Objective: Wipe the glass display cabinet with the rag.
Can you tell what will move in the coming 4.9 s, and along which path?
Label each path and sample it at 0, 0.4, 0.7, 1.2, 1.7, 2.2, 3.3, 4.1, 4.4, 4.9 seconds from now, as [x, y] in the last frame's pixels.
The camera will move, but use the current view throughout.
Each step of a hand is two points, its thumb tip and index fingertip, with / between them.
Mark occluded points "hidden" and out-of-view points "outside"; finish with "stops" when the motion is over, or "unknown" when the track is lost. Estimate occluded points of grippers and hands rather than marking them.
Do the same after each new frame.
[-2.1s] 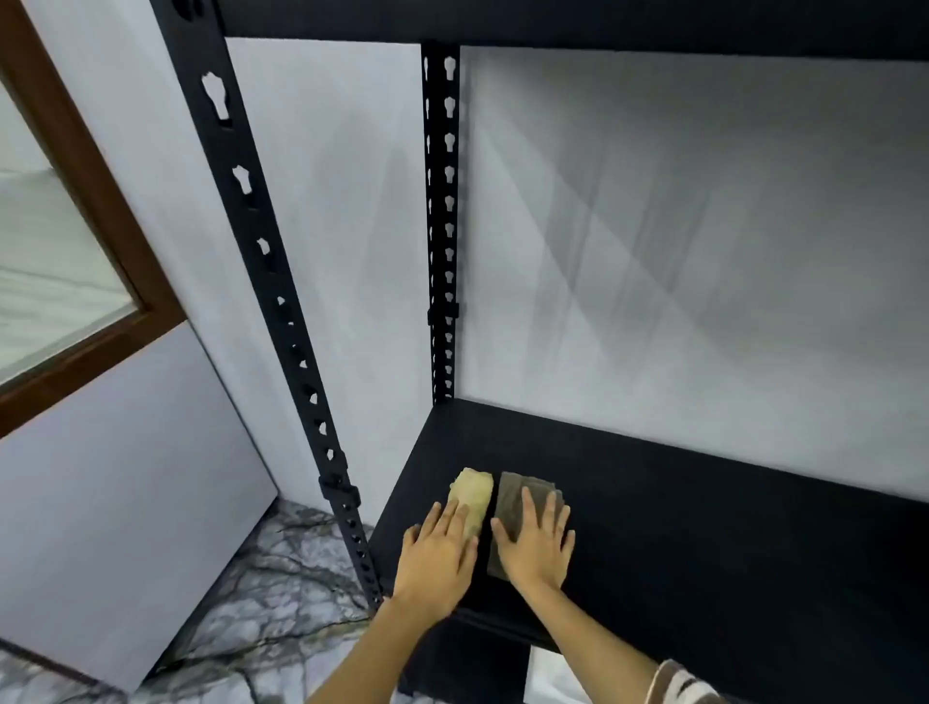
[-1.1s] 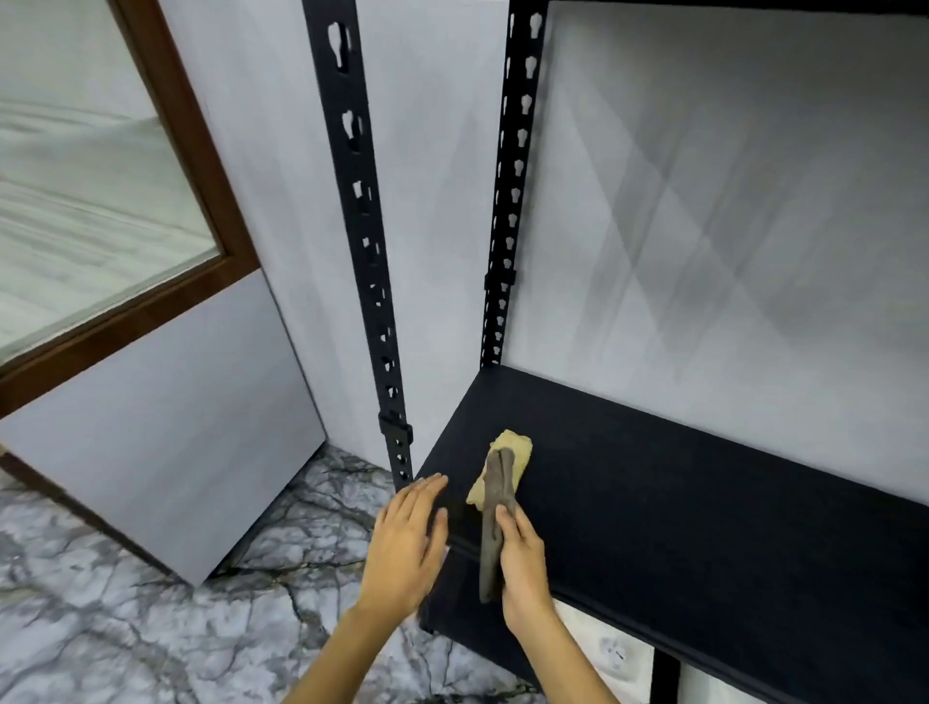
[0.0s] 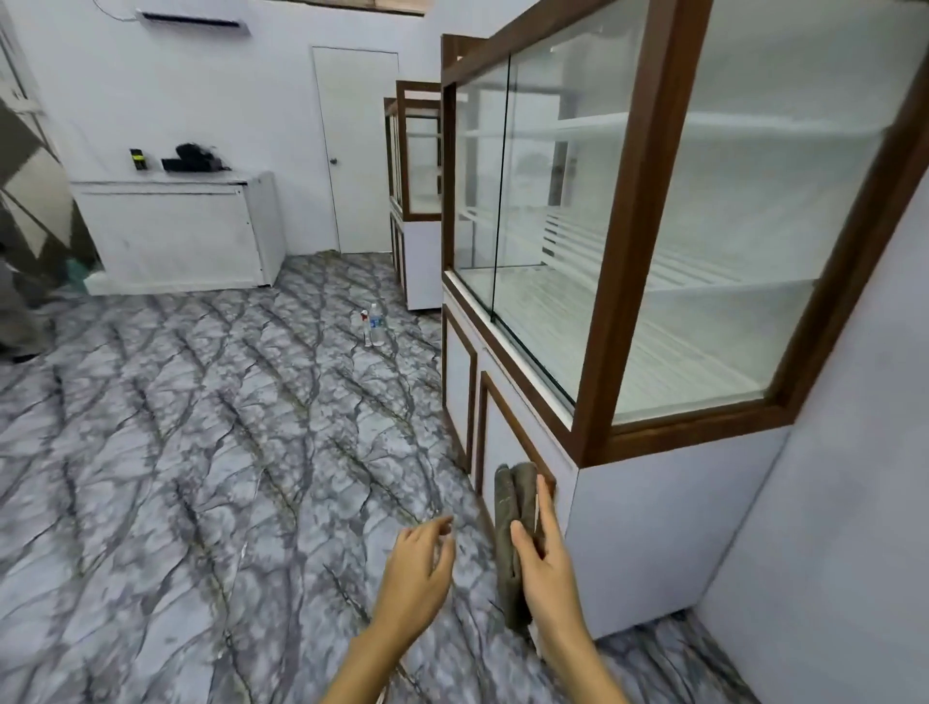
dark gray folded rag: [514, 537] [454, 428] [466, 338] [498, 268] [553, 193] [573, 106] [608, 59] [615, 76] [553, 106] [543, 112]
left hand: [450, 523]/[454, 503] [432, 404]/[438, 394] [455, 338]/[465, 326] [492, 263]/[504, 252] [536, 209]/[549, 194] [575, 105]/[577, 72] [571, 102]/[573, 70] [524, 103]/[535, 84] [532, 103]/[534, 77] [531, 110]/[533, 82]
right hand: [506, 516]/[532, 470] [460, 417]/[470, 396] [470, 324]/[473, 323] [498, 266]/[511, 253] [550, 200]/[560, 175] [573, 121]/[569, 85] [598, 60]/[617, 19] [606, 61]/[631, 24] [553, 115]/[555, 85] [540, 121]/[541, 93]

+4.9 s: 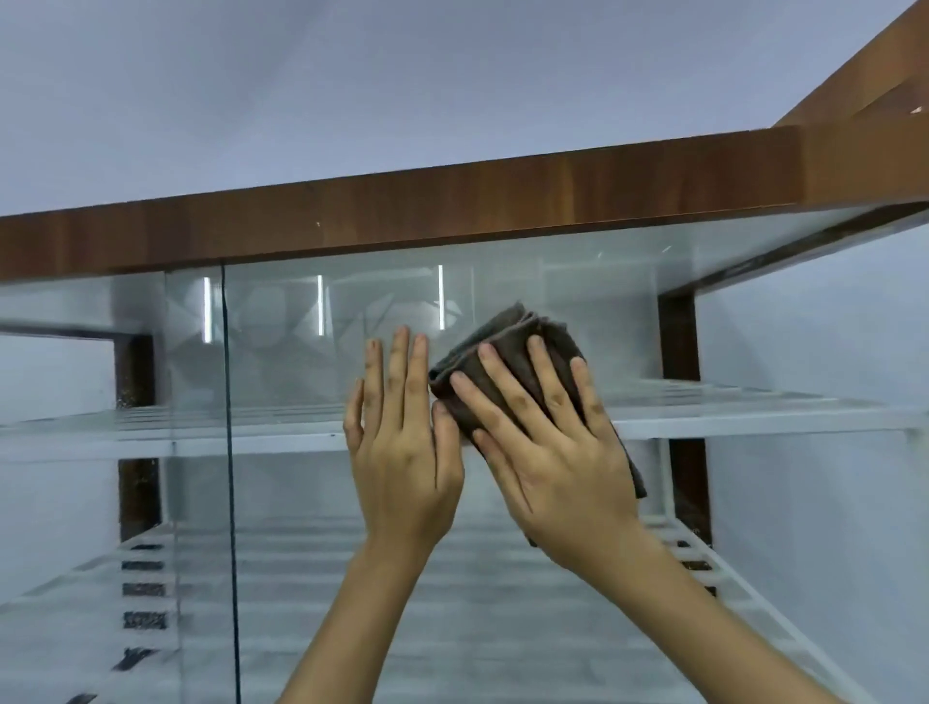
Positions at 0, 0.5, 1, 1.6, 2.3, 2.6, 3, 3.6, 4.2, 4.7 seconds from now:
dark gray folded rag: [534, 414] [461, 389] [313, 421] [321, 509] [398, 684] [370, 595] [489, 561] [573, 584] [615, 652] [797, 602]
left hand: [433, 405]/[414, 341] [325, 425]/[299, 366] [228, 435]/[220, 372] [222, 467]/[218, 405] [270, 579]/[254, 516] [271, 576]/[253, 515] [391, 611]/[379, 539] [426, 594]/[391, 530] [542, 643]/[512, 558] [593, 646]/[557, 571]
right hand: [491, 430]/[480, 368] [422, 410]/[417, 348] [270, 433]/[265, 372] [282, 519]/[280, 459] [372, 664]/[366, 601] [326, 594]/[331, 536] [449, 540]/[474, 483] [518, 575]/[537, 516] [564, 658]/[564, 594] [714, 602]/[739, 539]

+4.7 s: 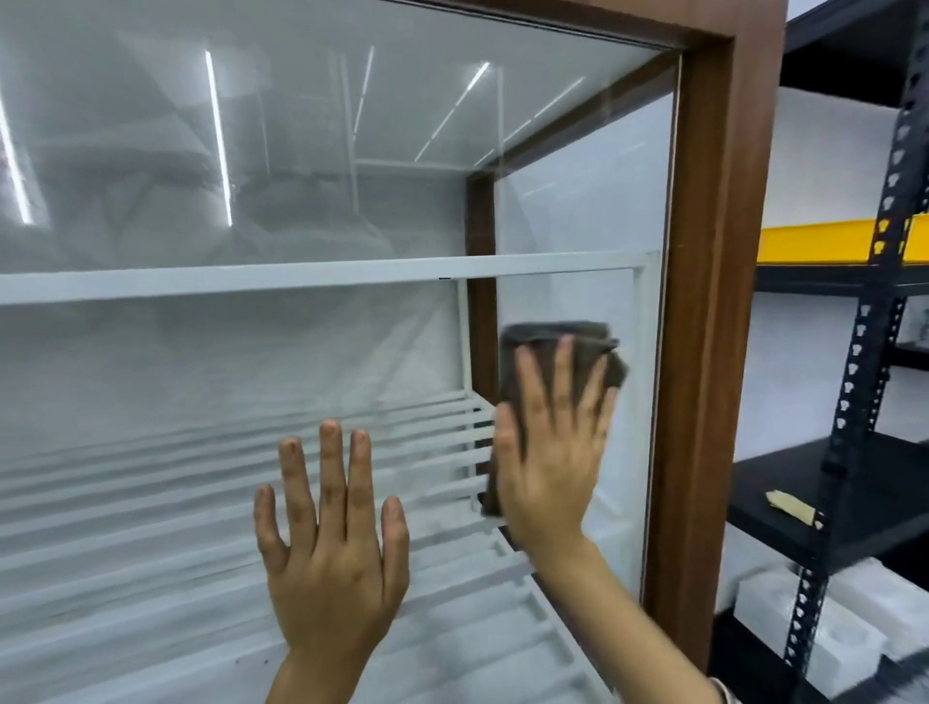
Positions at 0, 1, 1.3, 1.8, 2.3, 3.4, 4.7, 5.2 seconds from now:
dark gray folded rag: [552, 414] [584, 556] [543, 638] outside outside outside [476, 700] [582, 662]
left hand: [382, 494]/[343, 430] [422, 598]/[403, 538] [307, 651]/[270, 588] outside/[85, 661] outside outside outside outside/[401, 667]
right hand: [491, 429]/[513, 372] [520, 549]/[541, 494] [487, 649]/[488, 596] outside/[309, 656] outside outside outside/[440, 654] [526, 668]/[540, 613]

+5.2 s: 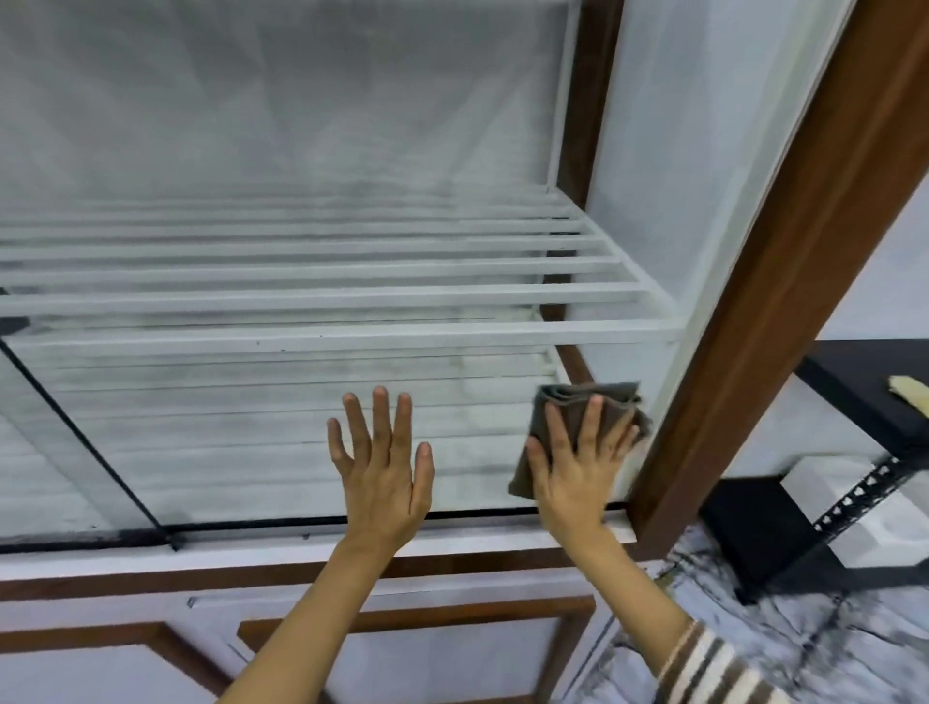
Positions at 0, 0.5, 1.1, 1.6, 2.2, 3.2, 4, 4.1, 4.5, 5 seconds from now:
dark gray folded rag: [579, 440] [614, 477] [615, 425] [451, 401] [246, 374] outside outside outside outside outside
left hand: [427, 441]/[402, 391] [465, 440]/[436, 387] [441, 446]/[411, 389] [287, 426]/[228, 373] [44, 390]/outside outside outside outside outside outside
right hand: [525, 432]/[549, 390] [580, 469]/[602, 428] [582, 406]/[626, 366] [408, 391]/[405, 348] [232, 365]/[168, 332] outside outside unknown

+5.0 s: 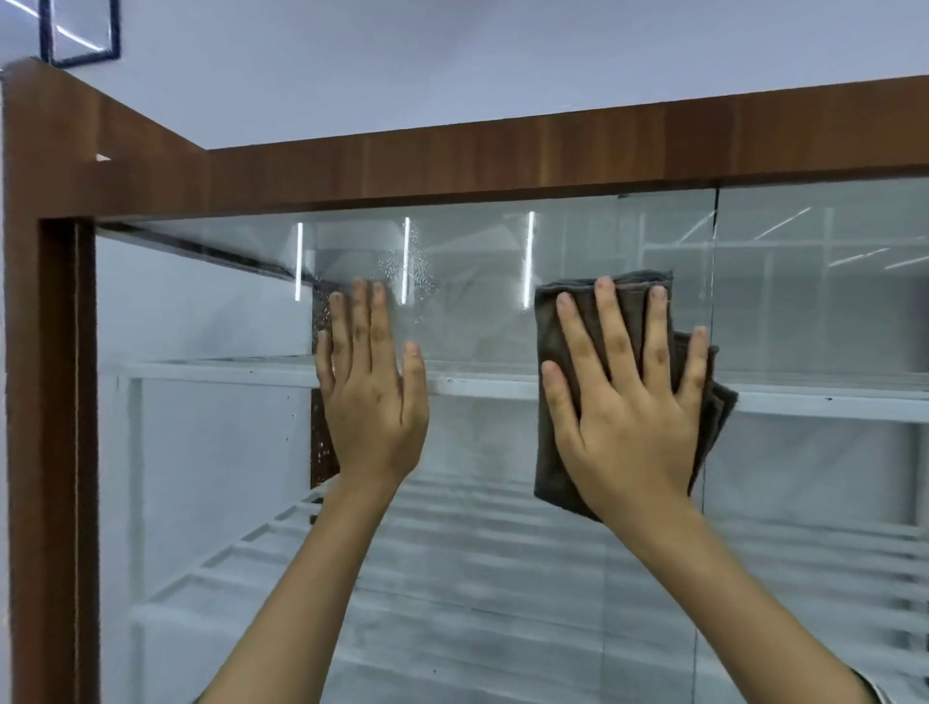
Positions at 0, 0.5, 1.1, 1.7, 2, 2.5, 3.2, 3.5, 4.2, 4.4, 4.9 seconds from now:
dark gray folded rag: [624, 392] [522, 413] [442, 378] [348, 364] [200, 369] [173, 320] [142, 441] [190, 392] [225, 466] [250, 597] [310, 479]
left hand: [405, 349]/[371, 290] [282, 320]/[267, 263] [245, 327]/[239, 273] [119, 306]/[96, 258] [111, 321]/[86, 272] [94, 323]/[80, 277] [24, 368]/[19, 319] [31, 379]/[26, 333] [116, 438]/[116, 384] [160, 462]/[151, 411] [180, 468]/[153, 415]
right hand: [556, 355]/[577, 291] [468, 381]/[488, 318] [400, 347]/[424, 290] [318, 328]/[344, 281] [167, 365]/[176, 315] [130, 303]/[143, 253] [107, 459]/[87, 410] [160, 381]/[156, 331] [206, 452]/[201, 403] [242, 592]/[225, 540] [281, 451]/[315, 411]

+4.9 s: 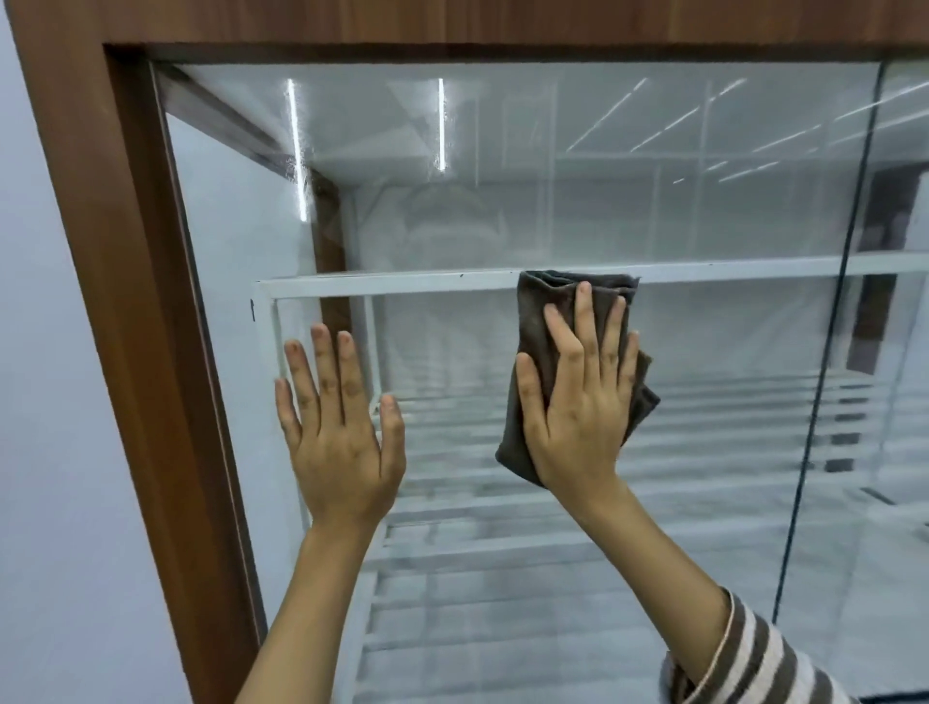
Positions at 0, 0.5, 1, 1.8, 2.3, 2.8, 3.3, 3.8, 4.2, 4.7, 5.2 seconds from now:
dark gray folded rag: [575, 377] [605, 366] [680, 381] [804, 463] [816, 514] [748, 564] [623, 550] [489, 503] [540, 462] [432, 543] [355, 621]
left hand: [383, 395]/[337, 337] [384, 394]/[334, 335] [481, 418]/[447, 358] [658, 432]/[637, 374] [655, 429]/[633, 375] [645, 449]/[621, 394] [533, 518]/[504, 464] [381, 543]/[361, 489] [323, 542]/[286, 492] [252, 569]/[222, 511] [224, 570]/[200, 514]
right hand: [527, 356]/[554, 309] [545, 352]/[599, 304] [640, 358]/[686, 312] [752, 449]/[794, 398] [750, 494]/[792, 444] [686, 565]/[708, 514] [584, 562]/[594, 510] [444, 502]/[453, 447] [503, 442]/[539, 395] [394, 504]/[407, 454] [336, 623]/[308, 580]

